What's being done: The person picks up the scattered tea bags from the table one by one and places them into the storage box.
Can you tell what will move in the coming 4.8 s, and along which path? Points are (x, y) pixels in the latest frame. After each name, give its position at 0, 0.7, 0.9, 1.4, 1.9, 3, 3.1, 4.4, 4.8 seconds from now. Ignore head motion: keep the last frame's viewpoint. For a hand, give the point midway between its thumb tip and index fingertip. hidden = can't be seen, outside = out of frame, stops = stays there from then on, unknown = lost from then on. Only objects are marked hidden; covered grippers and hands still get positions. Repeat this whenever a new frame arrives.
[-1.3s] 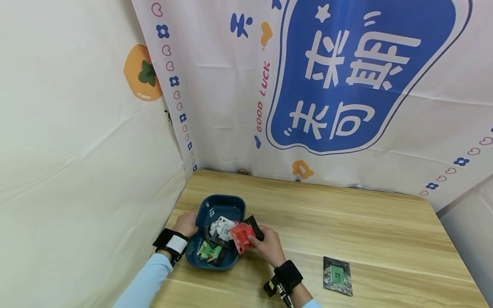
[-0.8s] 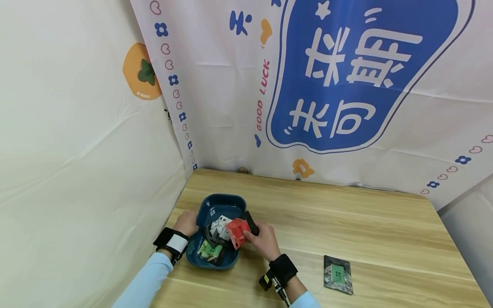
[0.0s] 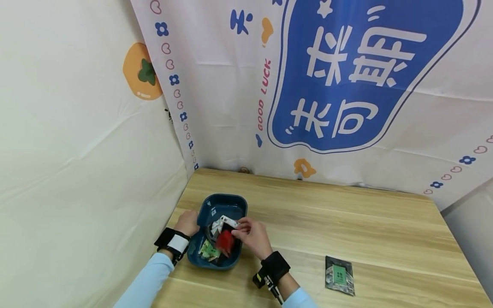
green and black tea bag: (340, 275) (340, 275) (340, 275) (340, 275) (340, 275) (338, 267) (337, 266) (316, 250) (312, 248)
right hand: (229, 226) (253, 229) (262, 231) (289, 241) (322, 251) (334, 262) (332, 262) (310, 247) (306, 245)

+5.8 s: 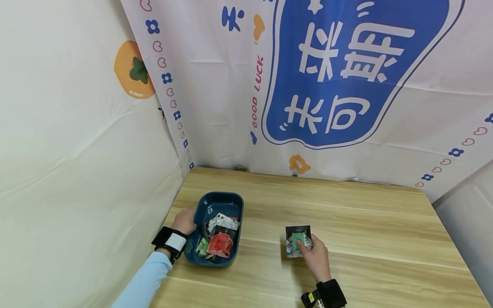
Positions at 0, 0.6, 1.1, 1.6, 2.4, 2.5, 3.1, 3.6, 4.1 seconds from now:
green and black tea bag: (298, 241) (289, 240) (286, 239) (283, 237) (275, 235) (274, 235) (271, 234) (267, 235) (266, 233)
right hand: (292, 240) (283, 240) (279, 238) (276, 235) (269, 234) (267, 235) (264, 234) (261, 234) (259, 233)

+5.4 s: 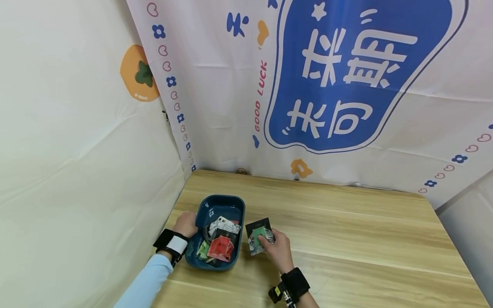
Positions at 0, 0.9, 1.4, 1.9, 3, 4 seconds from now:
green and black tea bag: (260, 235) (251, 233) (246, 232) (242, 231) (233, 230) (225, 230)
right hand: (252, 235) (244, 233) (239, 232) (237, 231) (230, 229) (222, 228)

